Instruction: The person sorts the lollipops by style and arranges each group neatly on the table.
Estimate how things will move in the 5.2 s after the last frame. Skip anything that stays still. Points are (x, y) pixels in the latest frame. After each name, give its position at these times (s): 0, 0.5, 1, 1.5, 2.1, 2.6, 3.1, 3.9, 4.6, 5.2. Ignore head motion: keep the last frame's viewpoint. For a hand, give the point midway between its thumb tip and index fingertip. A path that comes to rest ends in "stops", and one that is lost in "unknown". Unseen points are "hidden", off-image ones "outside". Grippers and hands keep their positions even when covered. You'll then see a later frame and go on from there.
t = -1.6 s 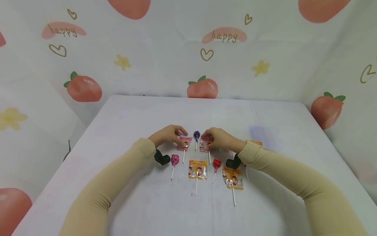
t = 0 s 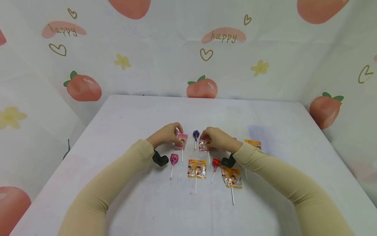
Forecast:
flat lollipop in pink wrapper: (181, 141) (179, 125) (175, 103) (182, 116) (185, 118) stops
flat lollipop in pink wrapper: (206, 145) (206, 145) (205, 145) (206, 145) (205, 145) (206, 145) (206, 145) (205, 145) (206, 145) (209, 137)
left hand: (181, 140) (177, 122) (171, 101) (177, 111) (179, 118) (180, 118) (180, 120) stops
right hand: (201, 145) (201, 145) (201, 145) (201, 145) (201, 145) (201, 145) (201, 145) (201, 145) (201, 145) (202, 135)

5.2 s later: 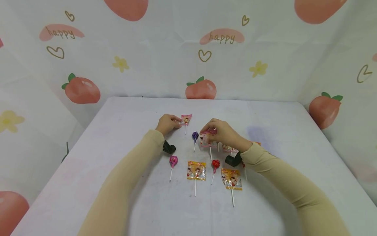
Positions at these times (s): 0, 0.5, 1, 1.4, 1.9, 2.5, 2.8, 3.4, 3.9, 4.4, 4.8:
flat lollipop in pink wrapper: (208, 139) (211, 127) (213, 116) (210, 106) (203, 102) (201, 106) (198, 110) (199, 117) (199, 119) stops
right hand: (201, 137) (207, 124) (208, 112) (207, 100) (202, 98) (200, 103) (198, 107) (201, 112) (202, 116) stops

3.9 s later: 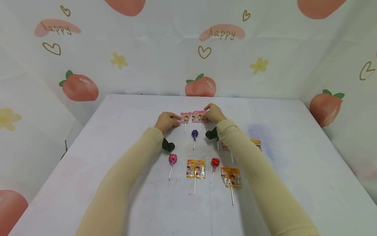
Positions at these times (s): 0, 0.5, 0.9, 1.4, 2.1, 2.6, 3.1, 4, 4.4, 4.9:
right hand: (202, 114) (201, 115) (200, 116) (199, 116) (200, 115) (209, 99) (232, 98) (226, 136) (225, 141) (226, 141)

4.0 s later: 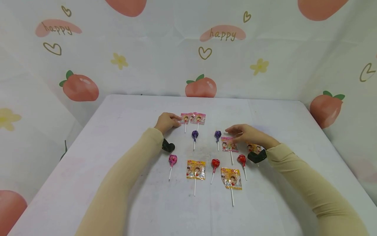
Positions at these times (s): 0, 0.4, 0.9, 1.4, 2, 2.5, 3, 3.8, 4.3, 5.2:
flat lollipop in pink wrapper: (229, 144) (230, 144) (230, 142) (233, 131) (234, 120) (232, 100) (219, 94) (212, 112) (211, 118) (211, 119)
right hand: (226, 137) (225, 142) (226, 141) (229, 129) (232, 118) (231, 95) (221, 89) (214, 109) (215, 114) (215, 116)

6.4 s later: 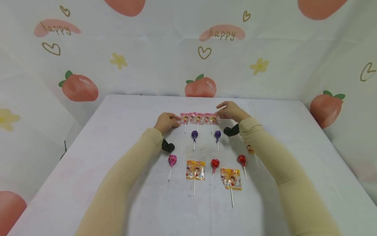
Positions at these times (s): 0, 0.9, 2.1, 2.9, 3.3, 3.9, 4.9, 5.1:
flat lollipop in orange wrapper: (251, 149) (251, 149) (251, 149) (252, 146) (256, 141) (258, 123) (234, 103) (230, 108)
right hand: (215, 111) (247, 115) (253, 146) (252, 148) (255, 142) (256, 120) (234, 97) (230, 103)

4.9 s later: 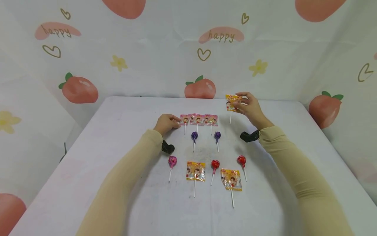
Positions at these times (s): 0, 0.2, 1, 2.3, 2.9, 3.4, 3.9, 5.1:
flat lollipop in orange wrapper: (233, 104) (229, 109) (224, 120) stops
right hand: (233, 99) (230, 104) (224, 116) (225, 117) (232, 109) (231, 136) (225, 173) (222, 184)

